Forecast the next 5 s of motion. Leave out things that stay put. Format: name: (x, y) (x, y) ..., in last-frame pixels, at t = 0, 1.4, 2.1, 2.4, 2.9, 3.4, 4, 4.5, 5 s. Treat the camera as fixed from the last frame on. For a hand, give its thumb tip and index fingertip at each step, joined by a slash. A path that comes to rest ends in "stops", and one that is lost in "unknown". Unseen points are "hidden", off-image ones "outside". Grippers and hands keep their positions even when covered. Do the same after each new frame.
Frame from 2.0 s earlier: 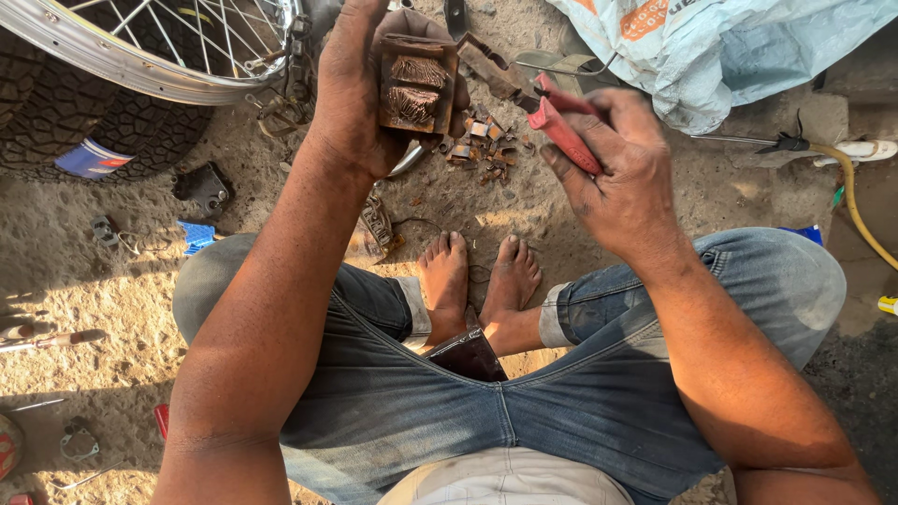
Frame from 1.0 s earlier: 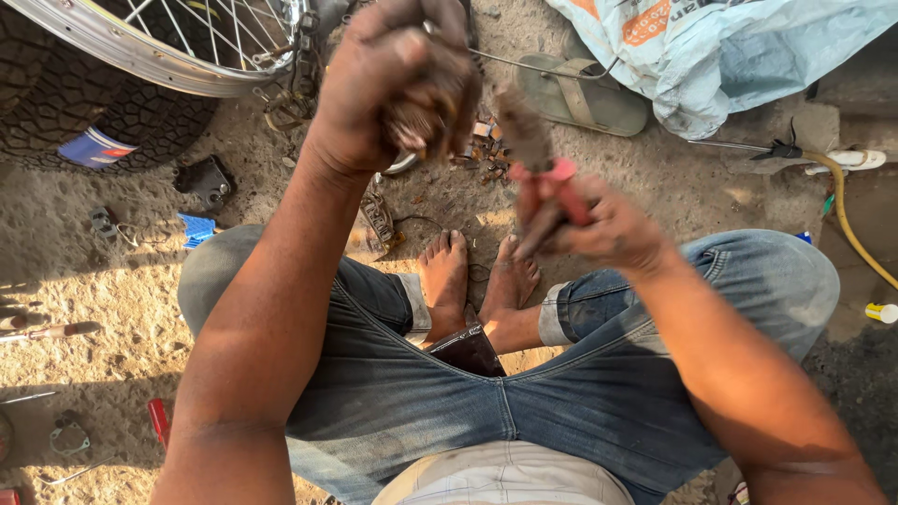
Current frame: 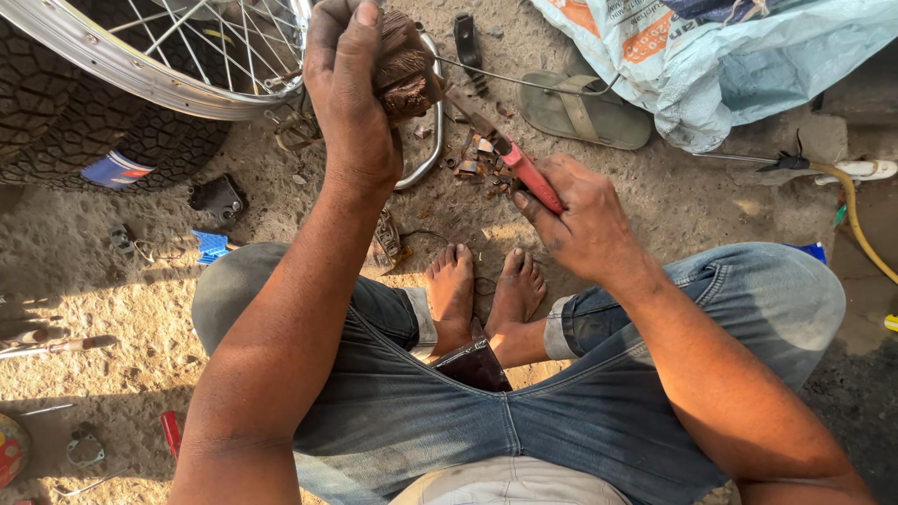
small transformer with copper windings: (406, 70) (431, 94) (414, 125) (426, 99) (424, 121) (419, 103) (286, 41) (418, 88) (433, 92)
red-handled pliers: (508, 150) (525, 157) (505, 204) (521, 163) (526, 184) (523, 174) (557, 165) (529, 146) (515, 159)
left hand: (366, 30)/(374, 22) (416, 38)/(425, 30) (384, 56)/(465, 48) (411, 43)/(438, 39) (421, 43)/(446, 58) (390, 26)/(437, 60) outside (402, 37)/(422, 34) (449, 41)/(437, 49)
right hand: (519, 201)/(534, 185) (528, 209)/(537, 186) (534, 260)/(535, 269) (523, 224)/(520, 195) (525, 248)/(536, 234) (519, 234)/(527, 229) (576, 224)/(585, 218) (545, 201)/(552, 169) (525, 210)/(545, 196)

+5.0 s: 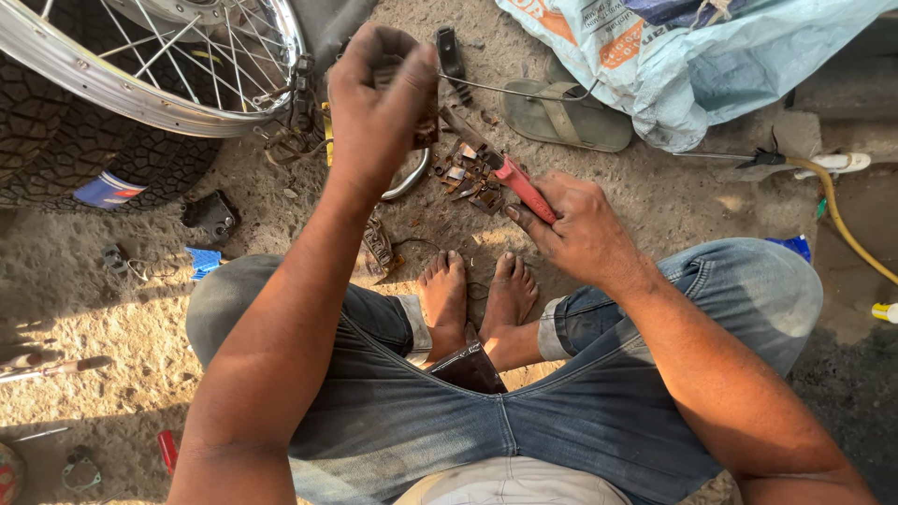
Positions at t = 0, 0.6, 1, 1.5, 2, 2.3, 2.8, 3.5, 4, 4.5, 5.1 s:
small transformer with copper windings: (414, 101) (422, 98) (425, 101) (427, 118) (526, 134) (517, 160) (464, 125) (435, 97) (426, 100) stops
red-handled pliers: (498, 164) (495, 158) (478, 186) (508, 144) (607, 94) (598, 90) (550, 125) (591, 144) (522, 131) (582, 113) (523, 130)
left hand: (427, 51)/(417, 60) (407, 42)/(414, 59) (406, 40)/(444, 61) (405, 66)/(444, 57) (507, 112)/(511, 92) (519, 154)/(512, 135) (490, 159)/(462, 92) (450, 121)/(434, 84) (440, 126)/(428, 84) (445, 125)/(427, 79) (444, 115)/(431, 72)
right hand: (510, 213)/(528, 200) (503, 216)/(517, 199) (489, 243)/(495, 237) (501, 203)/(515, 191) (549, 159)/(542, 150) (551, 162)/(546, 148) (551, 159)/(581, 130) (556, 141)/(584, 104) (541, 153)/(550, 108) (559, 127)/(585, 81) (539, 151)/(549, 106)

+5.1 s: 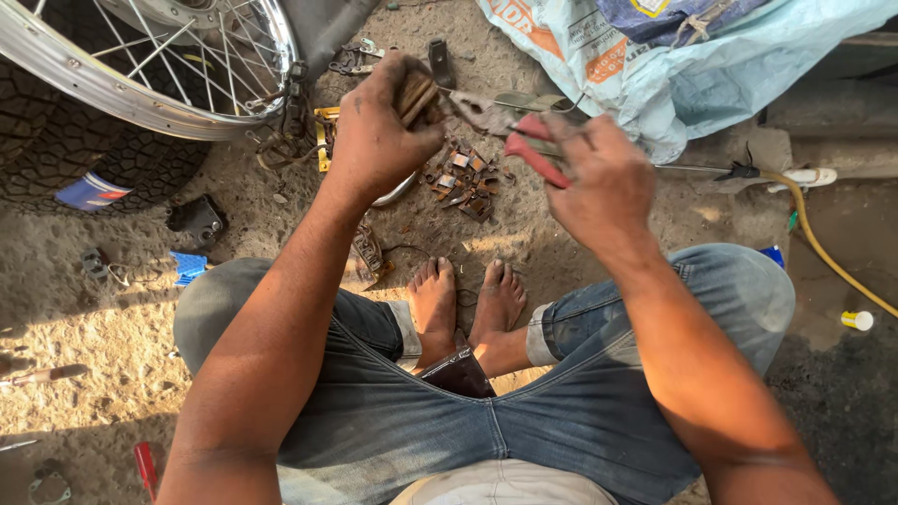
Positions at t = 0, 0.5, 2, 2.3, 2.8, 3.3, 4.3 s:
small transformer with copper windings: (417, 98) (429, 94) (404, 107) (400, 109) (347, 73) (282, 51) (410, 108)
red-handled pliers: (516, 133) (567, 119) (490, 169) (485, 178) (511, 209) (511, 211) (527, 146)
left hand: (438, 118)/(426, 75) (441, 118)/(430, 74) (389, 52)/(421, 62) (388, 42)/(404, 58) (306, 22)/(340, 52) outside (369, 45)/(434, 45)
right hand: (532, 154)/(542, 110) (549, 129)/(567, 89) (499, 228)/(497, 194) (498, 243)/(488, 227) (524, 283)/(508, 275) (543, 250)/(547, 239) (527, 208)/(533, 146)

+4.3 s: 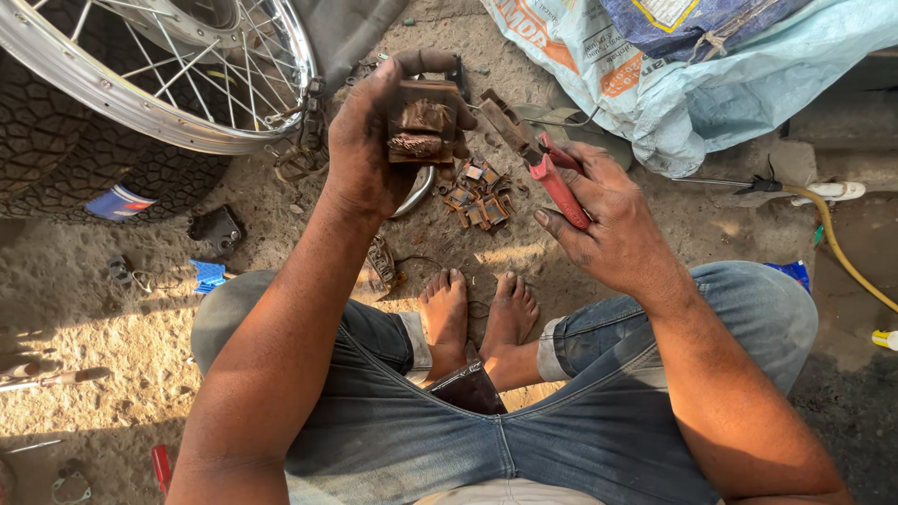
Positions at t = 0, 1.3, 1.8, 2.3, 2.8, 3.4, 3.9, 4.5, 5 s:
small transformer with copper windings: (422, 122) (501, 120) (459, 109) (451, 105) (448, 101) (443, 98) (448, 104) (444, 110) (411, 96)
red-handled pliers: (537, 159) (605, 117) (558, 142) (558, 143) (528, 171) (515, 174) (571, 142) (580, 149) (522, 167)
left hand: (383, 63)/(446, 60) (485, 107)/(503, 67) (413, 70)/(462, 71) (405, 66)/(451, 69) (410, 65)/(450, 70) (395, 52)/(445, 56) (398, 56)/(459, 63) (395, 50)/(456, 60) (336, 36)/(413, 37)
right hand: (537, 220)/(543, 159) (578, 176)/(588, 134) (580, 185)/(563, 160) (559, 180)/(557, 162) (562, 198)/(555, 170) (546, 197)/(548, 174) (586, 168)/(590, 155) (583, 169)/(578, 149) (546, 227)/(534, 207)

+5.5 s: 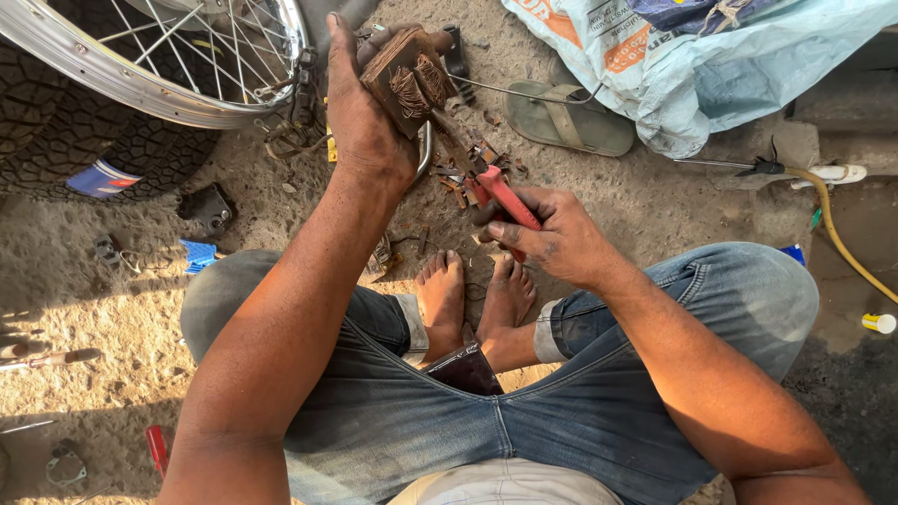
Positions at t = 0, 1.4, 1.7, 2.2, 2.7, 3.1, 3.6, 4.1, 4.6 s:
small transformer with copper windings: (408, 81) (395, 75) (424, 81) (435, 94) (455, 98) (449, 113) (450, 110) (433, 107) (430, 103)
red-handled pliers: (483, 173) (510, 162) (520, 150) (544, 133) (545, 127) (551, 123) (590, 121) (556, 130) (576, 123)
left hand: (328, 29)/(403, 25) outside/(397, 19) (358, 8)/(443, 37) (393, 32)/(454, 43) (438, 48)/(468, 83) (420, 26)/(471, 90) (443, 38)/(475, 110) (423, 37)/(451, 100) (422, 27)/(452, 84)
right hand: (494, 230)/(485, 212) (529, 213)/(535, 184) (528, 211)/(526, 178) (538, 194)/(543, 161) (535, 187)/(542, 153) (537, 178)/(549, 150) (580, 131)/(614, 91) (568, 157)/(584, 111) (573, 147)/(586, 101)

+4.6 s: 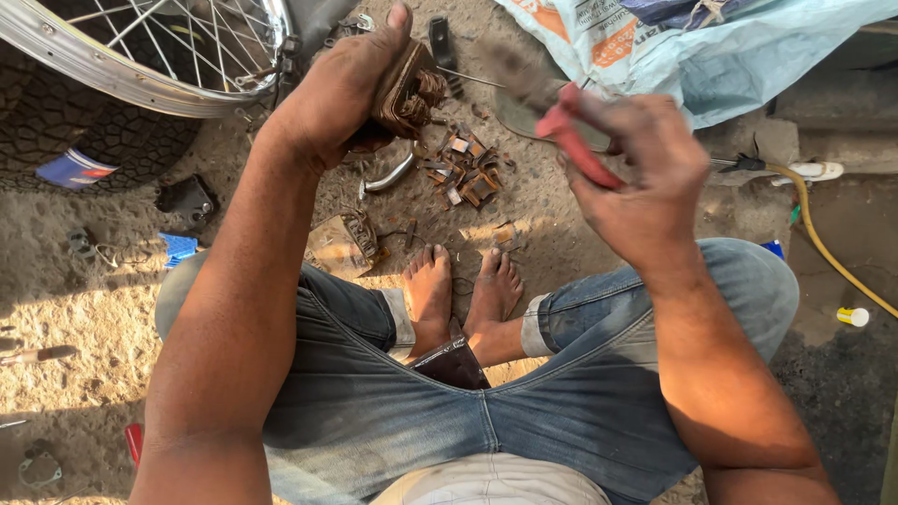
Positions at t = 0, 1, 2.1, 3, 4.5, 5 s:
small transformer with copper windings: (408, 91) (410, 89) (387, 95) (377, 75) (410, 96) (375, 67)
red-handled pliers: (557, 112) (571, 99) (495, 164) (506, 153) (512, 152) (504, 160)
left hand: (398, 11)/(431, 71) (398, 18)/(419, 78) (376, 11)/(417, 37) outside/(412, 21) (412, 21)/(438, 50) (339, 1)/(371, 15)
right hand: (554, 137)/(567, 89) (560, 127)/(581, 85) (507, 215)/(534, 196) (527, 211)/(530, 169) (520, 195)/(529, 154) (530, 209)/(558, 196)

